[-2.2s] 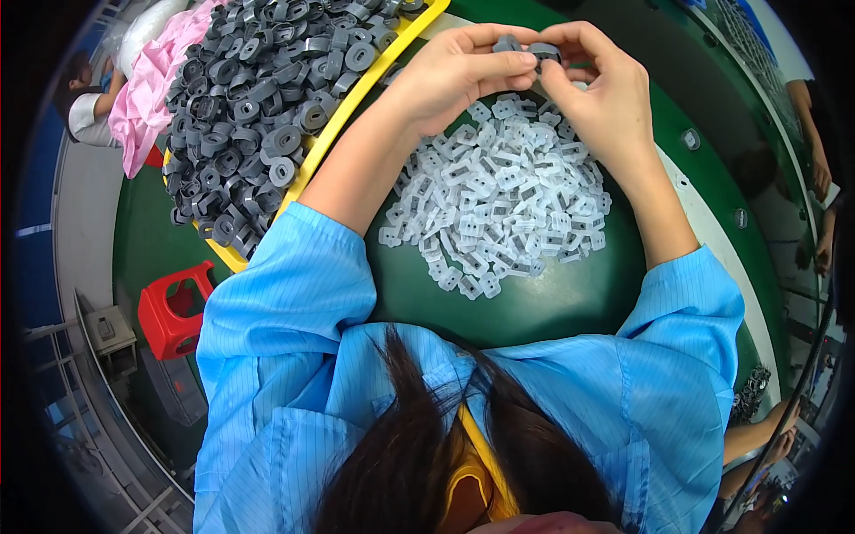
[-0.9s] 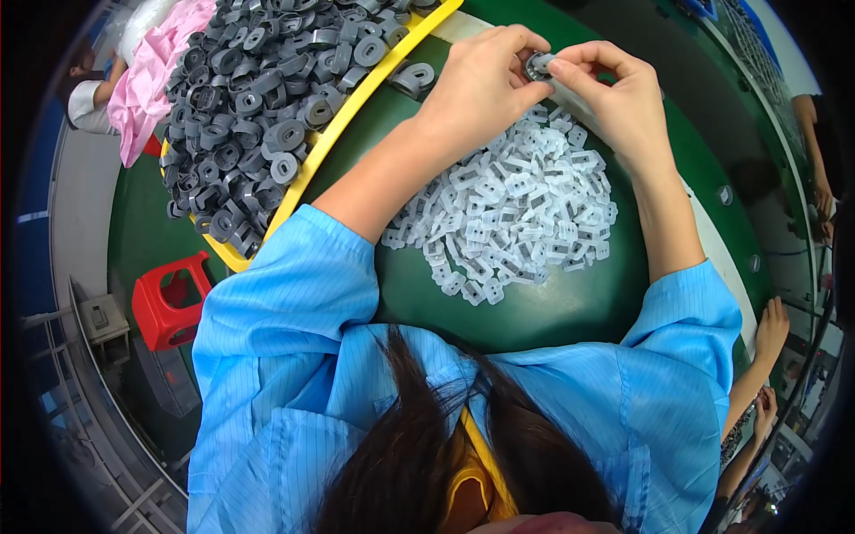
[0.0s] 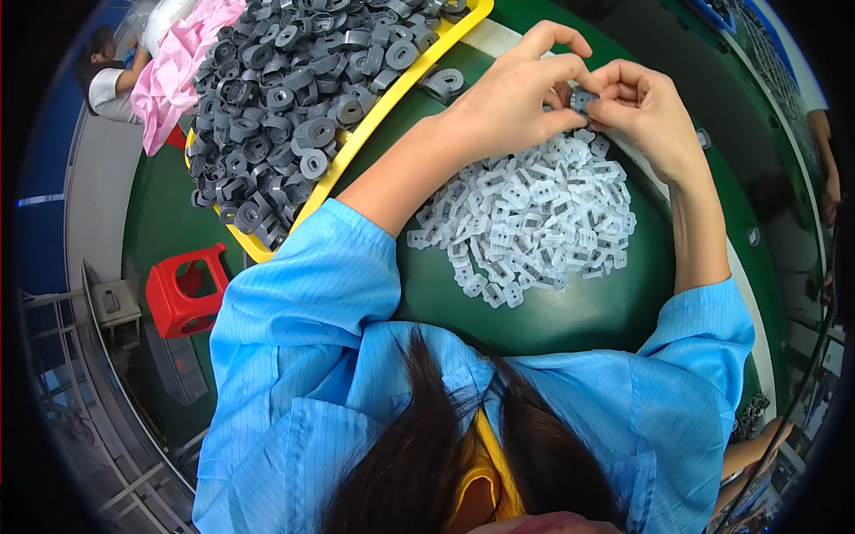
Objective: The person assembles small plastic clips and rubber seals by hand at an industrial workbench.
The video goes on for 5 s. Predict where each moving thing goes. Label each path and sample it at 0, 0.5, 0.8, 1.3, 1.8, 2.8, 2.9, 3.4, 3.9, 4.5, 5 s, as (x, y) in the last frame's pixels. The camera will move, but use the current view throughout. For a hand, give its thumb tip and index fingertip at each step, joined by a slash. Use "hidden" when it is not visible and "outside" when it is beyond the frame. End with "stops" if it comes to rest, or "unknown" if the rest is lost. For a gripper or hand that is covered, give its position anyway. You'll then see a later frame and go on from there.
dark gray plastic housing: (583, 100) (641, 71) (756, 238) stops
dark gray plastic housing: hidden hidden hidden (550, 59) (545, 65) (493, 92) (493, 91) (551, 52) (542, 55) (539, 52) (554, 63)
dark gray plastic housing: hidden hidden hidden (533, 71) (523, 73) (466, 112) (466, 112) (522, 60) (514, 64) (514, 60) (535, 73)
translucent white plastic clip: hidden hidden hidden hidden hidden hidden (682, 216) (582, 92) hidden hidden hidden
translucent white plastic clip: hidden hidden hidden hidden hidden hidden hidden hidden (559, 108) (544, 96) (558, 64)
left hand: (581, 120)/(593, 89) (469, 3)/outside (455, 4)/outside (556, 73)/(547, 40) (558, 90)/(545, 53) (513, 108)/(498, 73) (511, 110)/(495, 77) (559, 73)/(551, 47) (555, 80)/(544, 48) (550, 69)/(541, 44) (563, 82)/(551, 45)
right hand: (585, 106)/(583, 92) (632, 68)/(626, 56) (642, 62)/(649, 45) (585, 102)/(586, 95) (580, 129)/(577, 112) (666, 168)/(666, 162) (686, 202)/(687, 197) (590, 105)/(582, 92) (582, 119)/(586, 105) (572, 113)/(553, 98) (571, 67)/(576, 67)

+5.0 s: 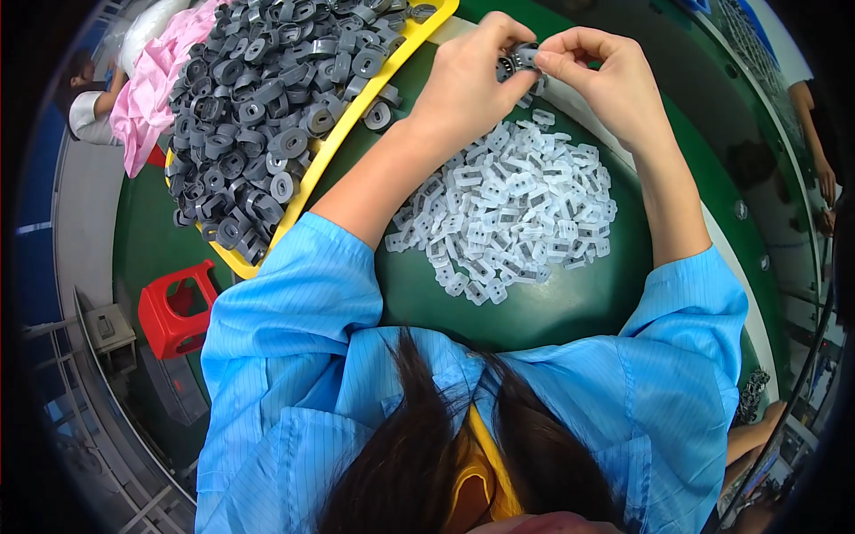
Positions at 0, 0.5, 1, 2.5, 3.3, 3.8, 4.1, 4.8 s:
dark gray plastic housing: (524, 56) (531, 62) (529, 63) hidden hidden hidden hidden (697, 165)
dark gray plastic housing: (505, 67) (513, 70) (510, 71) (506, 49) (538, 73) (541, 61) (590, 49) (632, 68)
translucent white plastic clip: hidden hidden hidden (529, 79) (529, 57) hidden hidden hidden
left hand: (534, 74)/(520, 38) (533, 75)/(528, 42) (537, 78)/(532, 48) (518, 70)/(503, 36) (543, 84)/(541, 49) (545, 78)/(556, 42) (434, 8)/(442, 1) (489, 30)/(469, 8)
right hand: (541, 58)/(546, 58) (539, 59)/(545, 60) (545, 50)/(540, 45) (540, 87)/(552, 73) (544, 60)/(538, 55) (553, 66)/(540, 50) (589, 47)/(578, 35) (536, 87)/(544, 84)

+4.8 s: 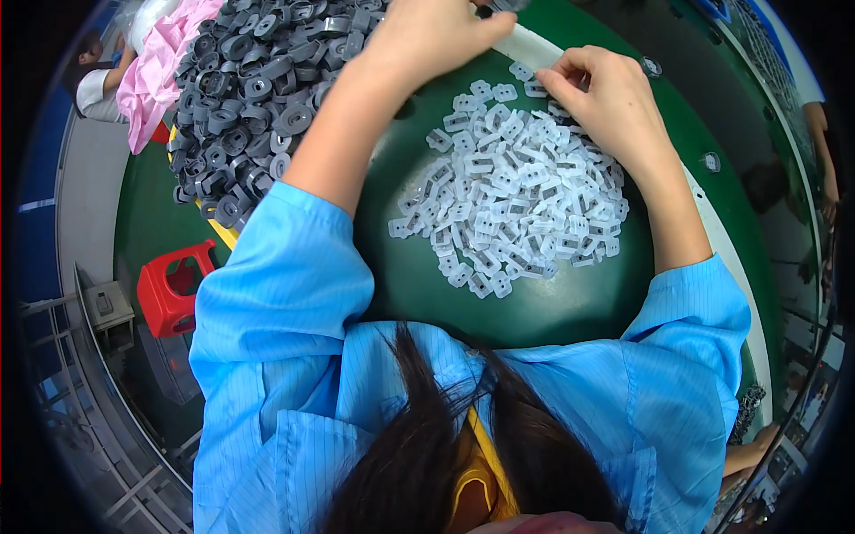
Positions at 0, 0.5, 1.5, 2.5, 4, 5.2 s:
dark gray plastic housing: (508, 4) (512, 7) (560, 40) hidden hidden hidden
dark gray plastic housing: hidden (491, 24) (525, 22) (481, 9) (549, 56) (627, 57)
translucent white plastic clip: (536, 88) (534, 50) (560, 38) hidden hidden hidden
left hand: (505, 17)/outside (523, 38)/(500, 14) (529, 32)/(531, 21) (505, 20)/outside (562, 71)/(555, 35) (386, 46)/(384, 24)
right hand: (550, 79)/(558, 76) (552, 57)/(546, 50) (570, 51)/(564, 35) (525, 69)/(540, 60) (562, 47)/(554, 46) (621, 45)/(624, 30)

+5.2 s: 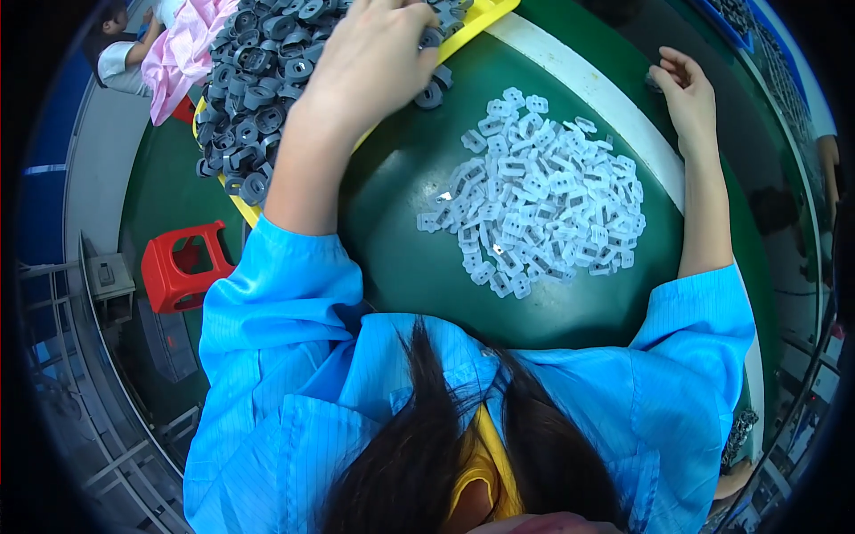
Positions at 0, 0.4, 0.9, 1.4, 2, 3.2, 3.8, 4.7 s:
dark gray plastic housing: (656, 80) (667, 102) (667, 102) (667, 102) (667, 102) (667, 102) (667, 102) hidden
dark gray plastic housing: hidden (509, 9) (558, 36) (555, 47) (581, 52) (594, 73) (580, 59) (597, 72)
translucent white plastic clip: hidden hidden (564, 100) (577, 61) hidden hidden hidden hidden
left hand: (433, 44)/(434, 22) (512, 21)/(500, 9) (545, 53)/(536, 36) (557, 68)/(557, 39) (565, 29)/(597, 47) (573, 46)/(583, 63) (568, 39)/(586, 56) (595, 86)/(603, 68)
right hand: (650, 68)/(654, 53) (565, 90)/(560, 78) (574, 97)/(580, 89) (583, 73)/(582, 71) (596, 56)/(606, 58) (600, 69)/(592, 62) (598, 59)/(600, 52) (604, 83)/(599, 72)

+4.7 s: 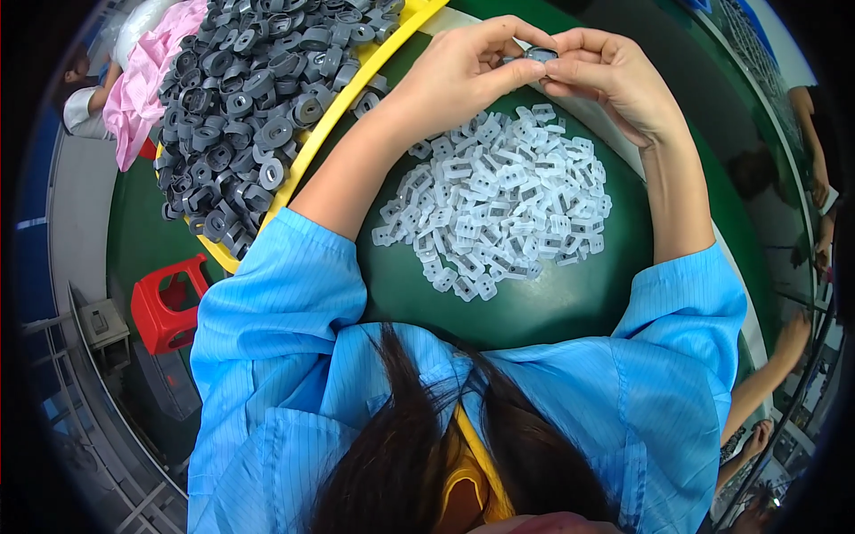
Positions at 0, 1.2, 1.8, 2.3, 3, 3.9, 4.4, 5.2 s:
dark gray plastic housing: (512, 61) (506, 32) (510, 51) (528, 58) (545, 73) (570, 85) (597, 83) (638, 83)
translucent white plastic clip: hidden (553, 102) (532, 49) (530, 62) (539, 72) hidden hidden hidden
left hand: (538, 70)/(546, 49) (506, 39)/(511, 26) (539, 74)/(528, 42) (529, 81)/(526, 45) (535, 87)/(545, 55) (542, 91)/(557, 62) (371, 97)/(410, 75) (529, 60)/(520, 31)
right hand: (548, 64)/(542, 54) (548, 95)/(563, 102) (540, 54)/(535, 48) (539, 60)/(542, 47) (548, 78)/(547, 72) (565, 69)/(550, 55) (603, 48)/(605, 29) (553, 111)/(560, 99)

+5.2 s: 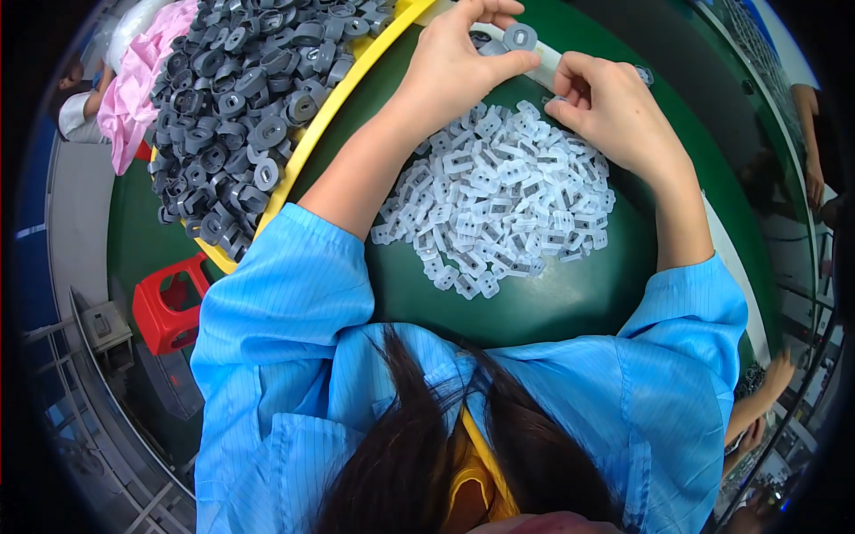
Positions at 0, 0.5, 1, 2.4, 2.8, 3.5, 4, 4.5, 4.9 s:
dark gray plastic housing: (520, 37) (535, 32) (549, 48) hidden (619, 36) (619, 36) (619, 36) (619, 36) hidden
dark gray plastic housing: (485, 43) (501, 46) (510, 62) (479, 27) (500, 26) (501, 41) (521, 46) (529, 54) (542, 57)
translucent white plastic clip: (554, 101) (549, 33) hidden hidden hidden hidden hidden hidden hidden
translucent white plastic clip: hidden hidden hidden hidden (521, 85) (542, 53) (543, 45) (542, 56) (553, 60)
left hand: (530, 52)/(520, 23) (521, 21)/(542, 28) (530, 33)/(544, 37) (500, 42)/(502, 26) (515, 46)/(516, 17) (531, 66)/(516, 31) (524, 67)/(528, 25) (542, 69)/(549, 37) (542, 79)/(547, 39)
right hand: (556, 104)/(562, 92) (571, 37)/(560, 32) (555, 50)/(556, 29) (597, 64)/(592, 40) (540, 91)/(529, 78) (549, 47)/(541, 41) (554, 57)/(556, 55) (560, 65)/(554, 57) (560, 64)/(550, 50)

